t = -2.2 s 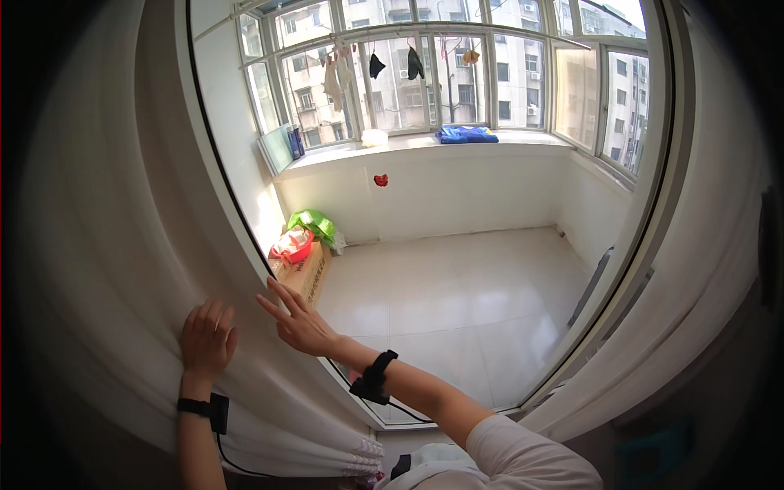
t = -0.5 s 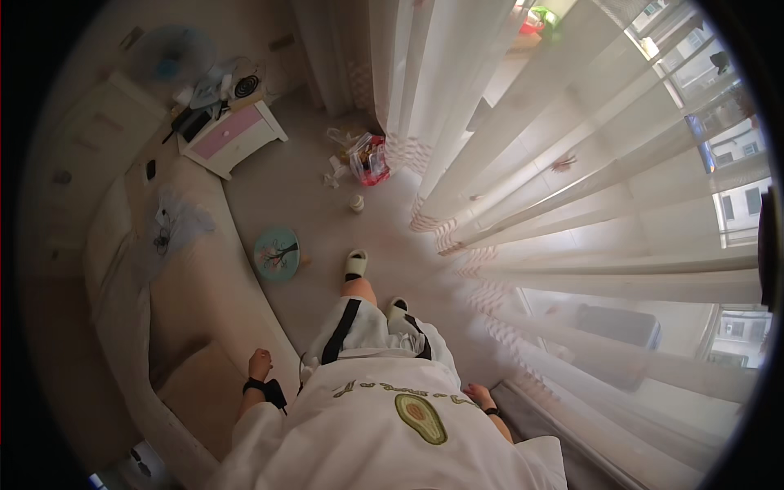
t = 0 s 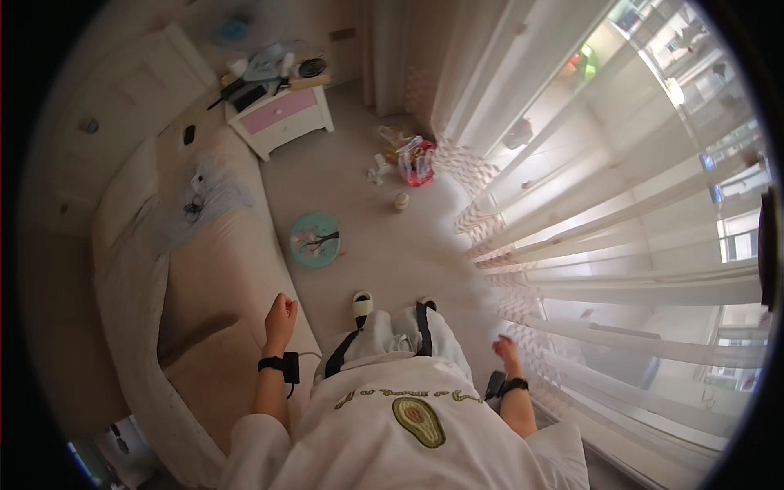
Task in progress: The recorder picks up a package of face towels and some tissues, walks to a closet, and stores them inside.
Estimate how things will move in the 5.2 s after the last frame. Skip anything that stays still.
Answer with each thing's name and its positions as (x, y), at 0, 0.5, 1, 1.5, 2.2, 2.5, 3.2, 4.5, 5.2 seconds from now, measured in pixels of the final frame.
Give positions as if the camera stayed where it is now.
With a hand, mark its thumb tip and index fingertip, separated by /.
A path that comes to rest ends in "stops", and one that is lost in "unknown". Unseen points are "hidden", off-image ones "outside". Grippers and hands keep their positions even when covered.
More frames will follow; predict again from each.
left hand: (294, 299)/(289, 305) (248, 377)/(246, 384) (239, 318)/(233, 325) (245, 246)/(242, 254) (274, 118)/(266, 121) (292, 59)/(284, 60) (268, 80)/(261, 83) (245, 119)/(242, 126) (217, 129)/(211, 138)
right hand: (498, 335)/(496, 330) (444, 353)/(444, 348) (438, 332)/(437, 327) (454, 224)/(451, 221) (444, 207)/(444, 209) (387, 162)/(387, 168) (376, 136)/(377, 141) (392, 148)/(393, 154) (373, 152)/(369, 157)

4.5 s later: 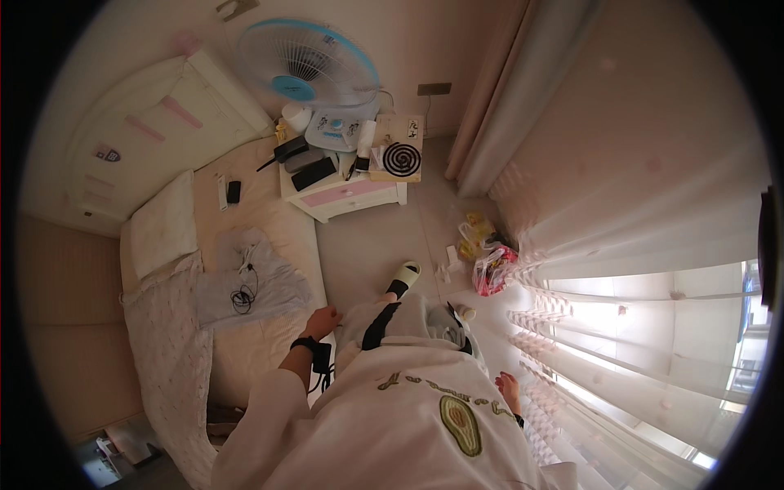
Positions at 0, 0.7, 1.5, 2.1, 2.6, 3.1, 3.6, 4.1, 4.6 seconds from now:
white paper towel roll: (366, 136) (366, 136) (366, 136) hidden hidden hidden (344, 142) (361, 165) (385, 198)
left hand: (340, 312)/(334, 314) (297, 309)/(290, 320) (280, 174)/(277, 177) (350, 116)/(347, 116) (371, 115)/(368, 120) (348, 110)/(347, 111) (354, 97)/(362, 100) (352, 130)/(353, 119) (351, 128)/(353, 126)
right hand: (502, 370)/(500, 368) (484, 374)/(479, 381) (392, 246)/(395, 244) (438, 183)/(437, 181) (434, 219)/(432, 220) (413, 220)/(412, 220) (394, 149)/(395, 145) (353, 130)/(358, 129) (383, 155)/(381, 159)

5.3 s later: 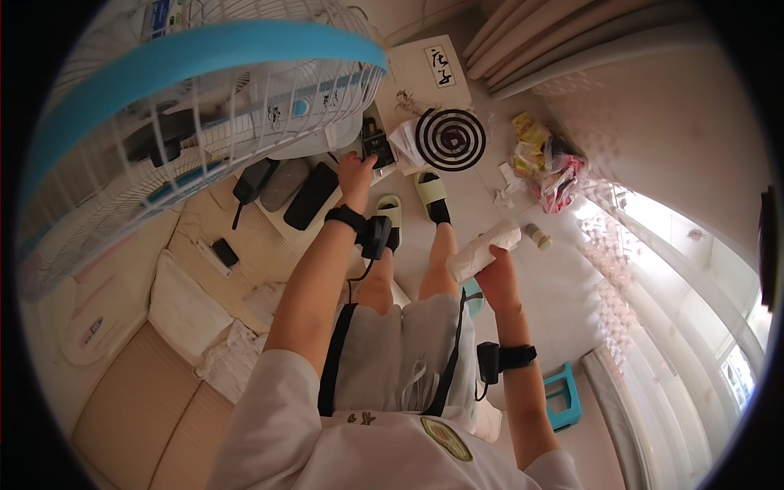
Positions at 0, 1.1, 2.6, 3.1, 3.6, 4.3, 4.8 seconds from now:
white paper towel roll: (484, 251) (474, 239) (292, 306) (232, 331) (249, 339) (241, 343) (230, 346)
small black box and utility knife bunch: (376, 148) (381, 165) (332, 274) (277, 313) (288, 327) (283, 330) (275, 336)
thin black pen: (334, 158) (334, 158) (334, 158) (334, 158) (334, 158) (339, 167) (333, 125)
left hand: (376, 157)/(365, 157) (377, 171)/(361, 162) (312, 320)/(301, 275) (254, 342)/(246, 312) (271, 352)/(260, 319) (267, 355)/(254, 324) (258, 357)/(244, 328)
right hand: (496, 244)/(479, 235) (486, 235)/(472, 230) (303, 307)/(302, 283) (316, 208)/(315, 197) (331, 192)/(329, 184) (331, 184)/(330, 180) (296, 149)/(310, 140)

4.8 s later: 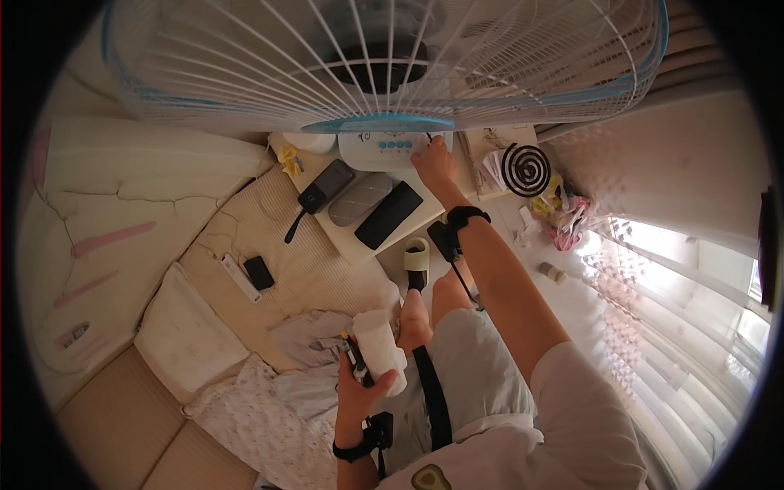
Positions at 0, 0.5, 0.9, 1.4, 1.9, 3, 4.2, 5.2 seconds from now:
white paper towel roll: (379, 350) (387, 339) (424, 318) (433, 324) (437, 334) hidden hidden (567, 423)
small black box and utility knife bunch: (355, 359) (362, 348) (400, 328) (408, 334) (413, 346) hidden hidden (509, 432)
thin black pen: (430, 138) (442, 150) (442, 149) (442, 147) (443, 145) (600, 305) (481, 169) hidden
slim white packet: (418, 143) (433, 151) hidden hidden hidden hidden hidden (606, 272)
folded white tissues: (492, 169) (492, 169) (492, 169) (492, 169) (492, 169) (492, 169) hidden (527, 271)
left hand: (393, 369)/(361, 336) (404, 359)/(365, 321) (443, 340)/(401, 302) (452, 345)/(408, 310) (456, 352)/(412, 322) unknown
right hand: (421, 146)/(434, 141) (438, 158)/(446, 154) (438, 140)/(443, 133) (438, 137)/(442, 128) (461, 151)/(467, 147) (597, 312)/(594, 326) (499, 190)/(499, 184) (629, 318)/(603, 329)

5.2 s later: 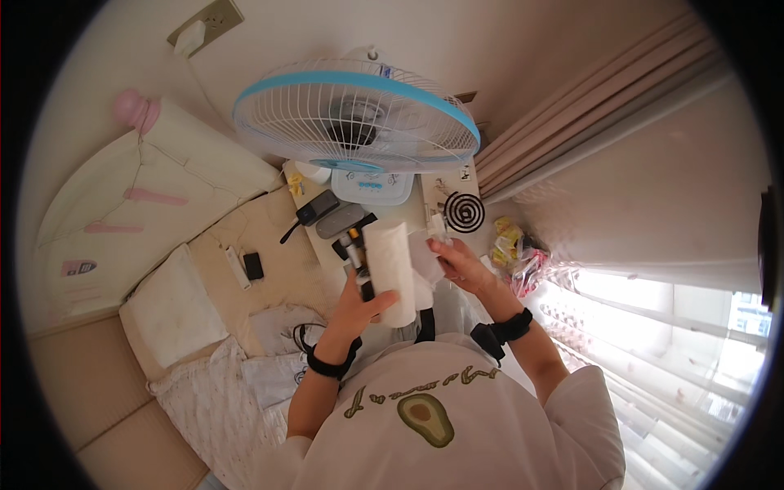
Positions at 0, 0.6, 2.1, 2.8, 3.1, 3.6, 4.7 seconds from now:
white paper towel roll: (392, 272) (299, 341) (521, 362) (641, 400) (645, 448) outside outside
small black box and utility knife bunch: (358, 257) hidden (501, 398) (645, 401) (623, 468) outside outside
thin black pen: hidden hidden (578, 435) (610, 477) outside hidden outside
slim white packet: (437, 227) (547, 320) hidden (609, 476) outside outside outside
folded white tissues: (425, 255) (522, 302) (535, 407) (571, 442) (575, 473) outside outside
left hand: (393, 289)/(377, 255) (283, 359)/(311, 318) (510, 366)/(530, 360) (637, 408)/(642, 395) (639, 453)/(644, 447) outside outside
right hand: (437, 238)/(430, 250) (526, 318)/(529, 323) (571, 428)/(569, 432) (609, 471)/(609, 471) outside outside outside

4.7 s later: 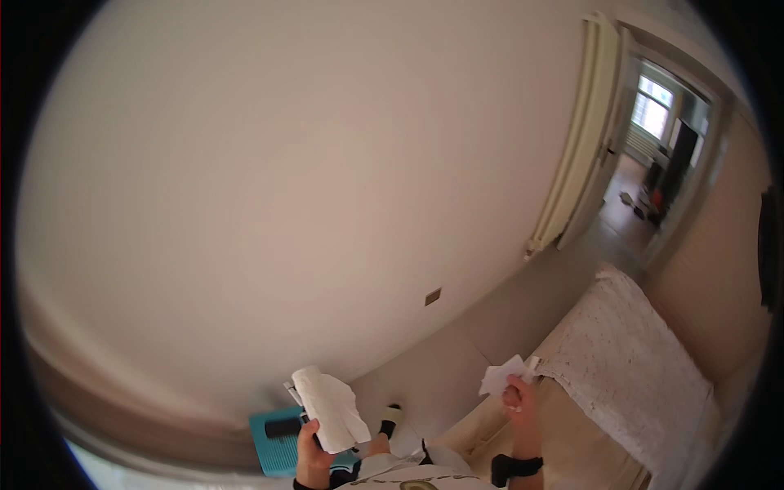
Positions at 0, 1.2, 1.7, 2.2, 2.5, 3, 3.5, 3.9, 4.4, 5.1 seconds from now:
white paper towel roll: (327, 409) (560, 183) (583, 153) (604, 148) (621, 147) (636, 146) (656, 163) (675, 173) (686, 182) (689, 184)
small black box and utility knife bunch: (298, 402) (552, 177) (576, 149) (599, 144) (616, 143) (633, 143) (654, 159) (674, 169) hidden hidden
thin black pen: (535, 366) hidden (634, 211) (648, 191) (654, 178) (661, 181) (681, 182) (694, 183) (700, 189) (705, 192)
slim white packet: (530, 367) (628, 246) (641, 211) (647, 190) (653, 178) (661, 180) (681, 185) (693, 182) hidden hidden
folded white tissues: (501, 376) (615, 242) (623, 208) (640, 189) (646, 177) (655, 179) (676, 184) (694, 183) (705, 192) (709, 194)
left hand: (314, 417)/(325, 394) (557, 178)/(559, 183) (580, 148)/(583, 154) (602, 144)/(604, 149) (620, 143)/(620, 148) (633, 143)/(636, 148) (655, 160)/(656, 164) (674, 170)/(676, 174) (684, 176)/(686, 182) (689, 181)/(689, 186)
right hand: (513, 377)/(518, 379) (618, 244)/(621, 247) (626, 209)/(626, 210) (641, 190)/(642, 191) (648, 177)/(649, 178) (657, 180)/(657, 180) (678, 184)/(679, 185) (694, 186)/(698, 181) (703, 193)/(703, 187) (708, 197)/(706, 189)

